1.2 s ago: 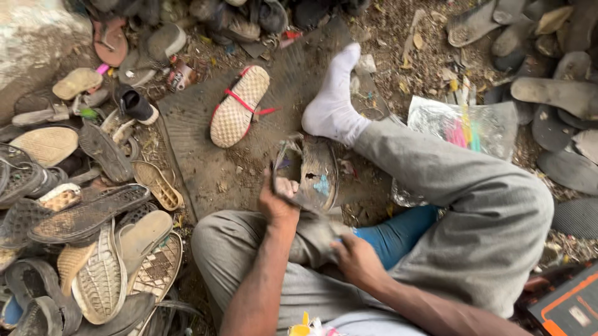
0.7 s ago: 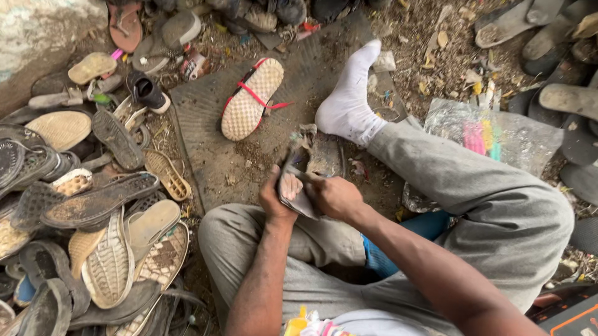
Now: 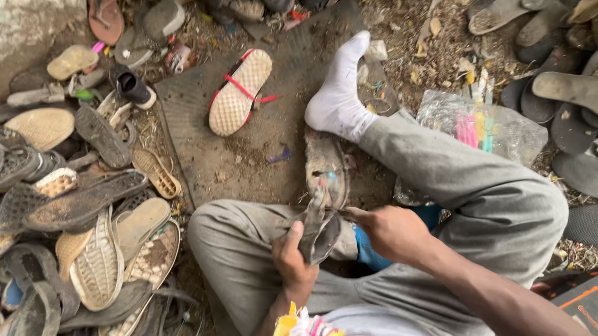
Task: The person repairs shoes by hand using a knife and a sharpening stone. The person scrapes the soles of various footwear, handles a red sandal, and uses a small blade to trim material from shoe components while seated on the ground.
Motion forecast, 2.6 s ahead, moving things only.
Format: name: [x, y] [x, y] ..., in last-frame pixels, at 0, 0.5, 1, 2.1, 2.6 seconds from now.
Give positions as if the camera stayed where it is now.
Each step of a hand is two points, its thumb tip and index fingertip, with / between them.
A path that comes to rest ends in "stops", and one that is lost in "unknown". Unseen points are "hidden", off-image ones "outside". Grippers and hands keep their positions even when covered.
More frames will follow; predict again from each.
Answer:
small knife with blue handle: [349, 215] [381, 193] [383, 168] [359, 161] [360, 164]
red sneaker with cream sole: [239, 91] [239, 91] [239, 91] [243, 88] [280, 130]
worn sole with hole and blue patch: [326, 170] [339, 184] [339, 184] hidden hidden
dark gray shoe upper piece: [318, 231] [221, 242] hidden hidden hidden
left hand: [316, 239]/[301, 226] [230, 229]/[200, 226] [365, 133]/[356, 118] [257, 125]/[245, 118] [262, 112]/[261, 103]
right hand: [362, 226]/[343, 210] [407, 211]/[396, 193] [392, 186]/[389, 172] [369, 178]/[367, 166] [371, 179]/[369, 167]

